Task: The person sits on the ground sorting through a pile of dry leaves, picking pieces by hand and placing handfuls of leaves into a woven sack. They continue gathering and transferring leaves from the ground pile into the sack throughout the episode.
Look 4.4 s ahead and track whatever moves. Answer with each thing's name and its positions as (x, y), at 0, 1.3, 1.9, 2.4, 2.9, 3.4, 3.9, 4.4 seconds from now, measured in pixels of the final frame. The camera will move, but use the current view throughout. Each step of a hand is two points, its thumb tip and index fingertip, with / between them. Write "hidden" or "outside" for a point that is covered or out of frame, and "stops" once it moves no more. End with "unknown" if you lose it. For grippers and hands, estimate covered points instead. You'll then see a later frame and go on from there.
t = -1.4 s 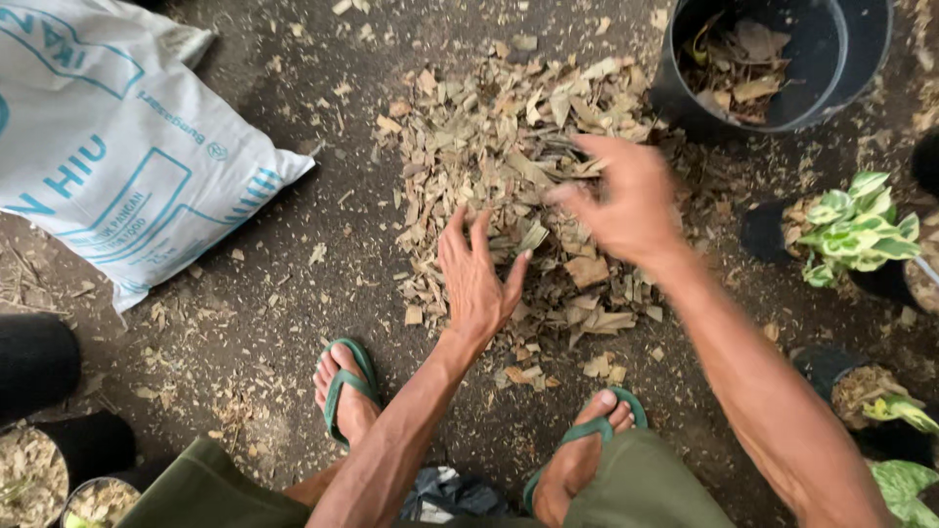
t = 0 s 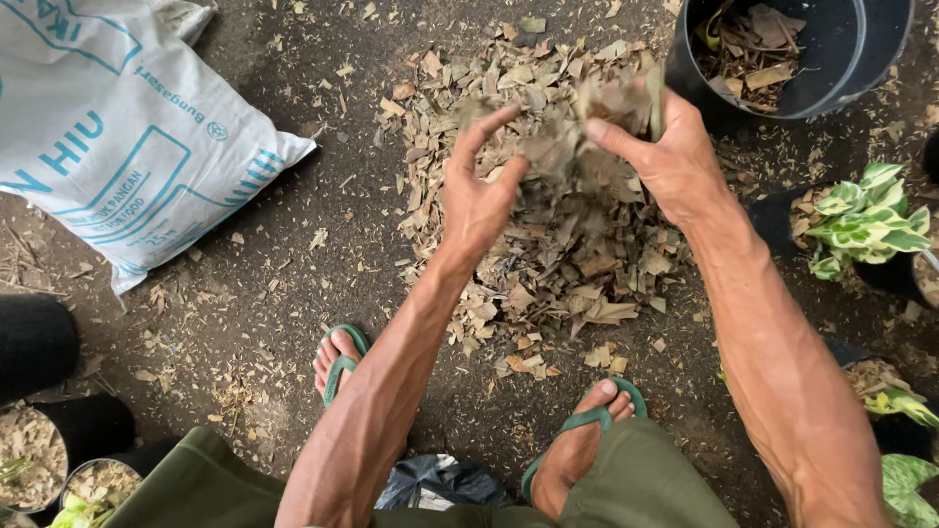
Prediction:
pile of dry leaves: (540, 191) (544, 183) (527, 189) (517, 198) (521, 211) (531, 218) (548, 201) (548, 188)
large black plastic pot: (785, 56) (785, 56) (785, 56) (792, 50) (794, 20) (794, 45) stops
left hand: (526, 161)/(514, 112) (544, 181)/(552, 135) (483, 220)/(453, 174) (428, 186)/(385, 168) (378, 138)/(305, 130) (541, 106)/(503, 103) (538, 88)/(534, 93) (519, 101)/(523, 73)
right hand: (594, 135)/(604, 100) (593, 196)/(607, 150) (643, 232)/(701, 202) (651, 158)/(671, 122) (635, 134)/(674, 82) (529, 173)/(556, 90) (572, 116)/(561, 105) (619, 70)/(622, 106)

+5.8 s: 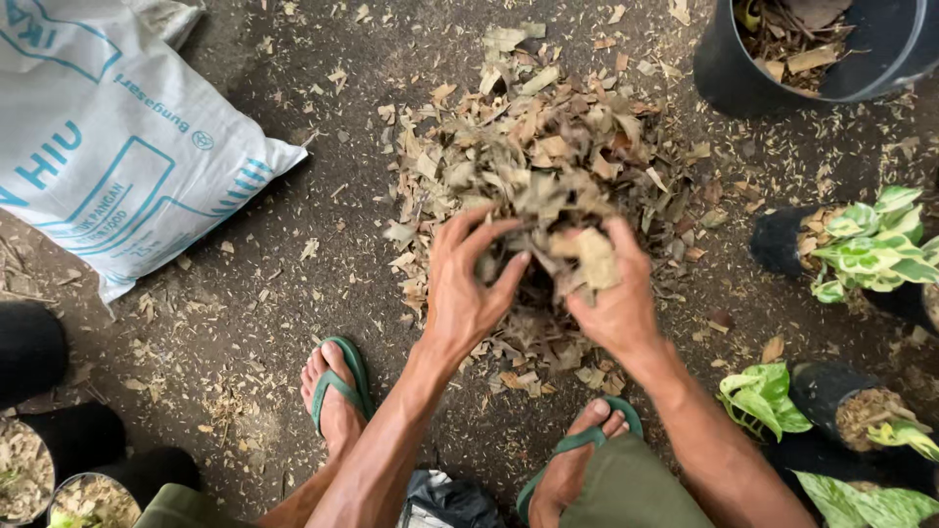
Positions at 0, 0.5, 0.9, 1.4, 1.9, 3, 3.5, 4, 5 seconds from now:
left hand: (522, 259)/(517, 219) (427, 174)/(377, 153) (444, 146)/(398, 136) (518, 141)/(522, 136) (510, 195)/(512, 171) (416, 147)/(404, 147) (466, 273)/(391, 207) (487, 174)/(483, 157) (501, 214)/(492, 194)
right hand: (562, 272)/(567, 224) (659, 199)/(703, 166) (638, 170)/(670, 124) (562, 142)/(563, 130) (539, 251)/(537, 191) (565, 123)/(570, 104) (546, 125)/(596, 40) (485, 220)/(471, 141) (583, 247)/(577, 225)

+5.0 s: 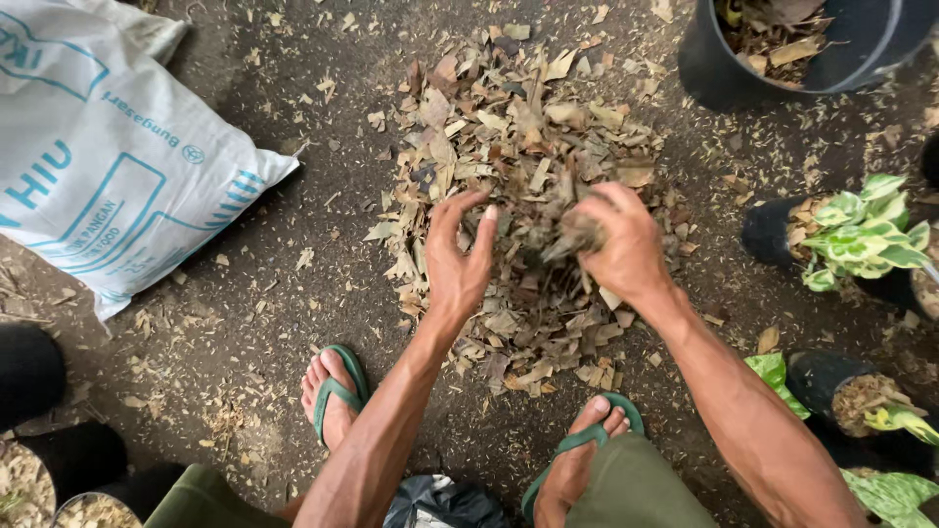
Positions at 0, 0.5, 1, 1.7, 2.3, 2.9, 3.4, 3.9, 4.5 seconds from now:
left hand: (494, 215)/(485, 196) (546, 199)/(545, 203) (556, 222)/(524, 208) (498, 215)/(508, 193) (526, 199)/(529, 202) (504, 212)/(542, 205) (505, 216)/(496, 169) (533, 204)/(534, 213) (511, 209)/(508, 198)
right hand: (577, 245)/(570, 224) (532, 242)/(543, 213) (516, 260)/(535, 133) (533, 230)/(532, 222) (547, 199)/(532, 167) (526, 257)/(548, 186) (538, 230)/(536, 207) (529, 239)/(542, 209) (538, 234)/(535, 225)

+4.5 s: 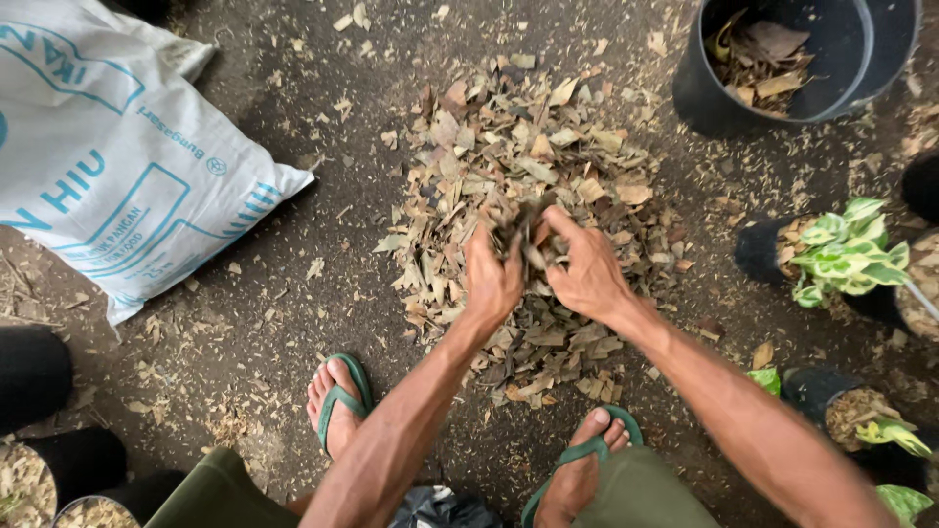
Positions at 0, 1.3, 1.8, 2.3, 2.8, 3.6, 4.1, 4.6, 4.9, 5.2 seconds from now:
left hand: (515, 226)/(511, 216) (509, 179)/(537, 191) (515, 204)/(530, 225) (499, 178)/(501, 181) (486, 184)/(546, 192) (471, 185)/(507, 184) (451, 154)/(467, 174) (506, 191)/(554, 193) (505, 200)/(542, 198) (505, 199)/(523, 194)
right hand: (540, 250)/(538, 242) (491, 261)/(534, 187) (530, 221)/(530, 222) (559, 210)/(572, 189) (500, 234)/(508, 227) (509, 230)/(500, 231) (535, 218)/(538, 216) (489, 267)/(526, 213) (527, 224)/(528, 219) (536, 233)/(535, 231)

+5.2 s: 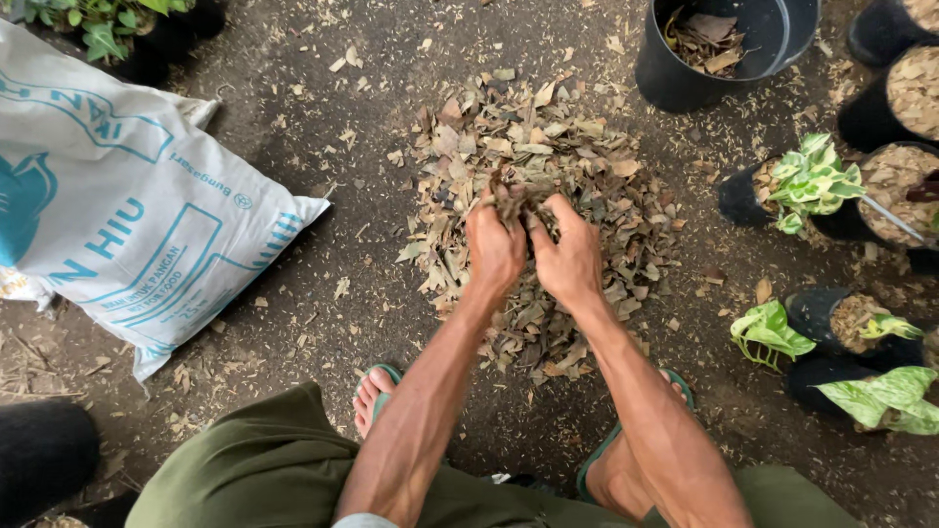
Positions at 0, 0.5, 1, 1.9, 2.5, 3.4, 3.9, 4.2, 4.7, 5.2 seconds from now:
left hand: (506, 197)/(520, 191) (464, 223)/(438, 197) (508, 313)/(466, 251) (530, 241)/(524, 222) (553, 274)/(547, 260) (510, 255)/(495, 233) (504, 237)/(515, 232) (512, 228)/(506, 224) (546, 210)/(530, 213) (560, 229)/(519, 216)
right hand: (538, 225)/(536, 223) (663, 215)/(643, 216) (567, 262)/(631, 242) (602, 200)/(605, 205) (568, 213)/(581, 199) (583, 197)/(589, 169) (518, 252)/(557, 204) (542, 258)/(542, 227) (537, 244)/(543, 221) (526, 263)/(569, 166)

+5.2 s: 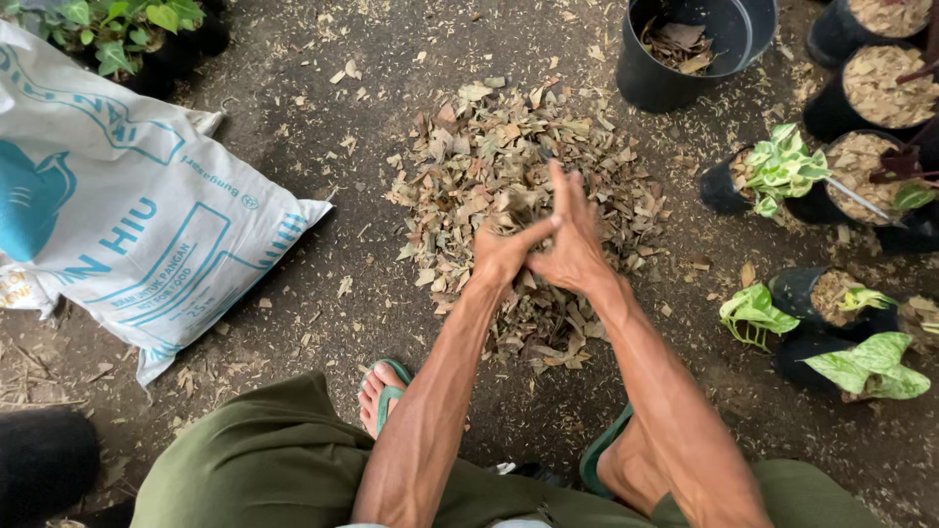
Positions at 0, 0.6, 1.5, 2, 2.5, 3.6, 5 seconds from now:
left hand: (553, 226)/(513, 218) (500, 203)/(517, 195) (477, 205)/(491, 209) (546, 208)/(533, 223) (506, 206)/(514, 215) (508, 203)/(514, 202) (537, 216)/(523, 215)
right hand: (521, 260)/(559, 165) (509, 234)/(524, 213) (518, 222)/(516, 234) (556, 214)/(537, 204) (512, 248)/(535, 192) (522, 222)/(514, 213) (527, 244)/(526, 185)

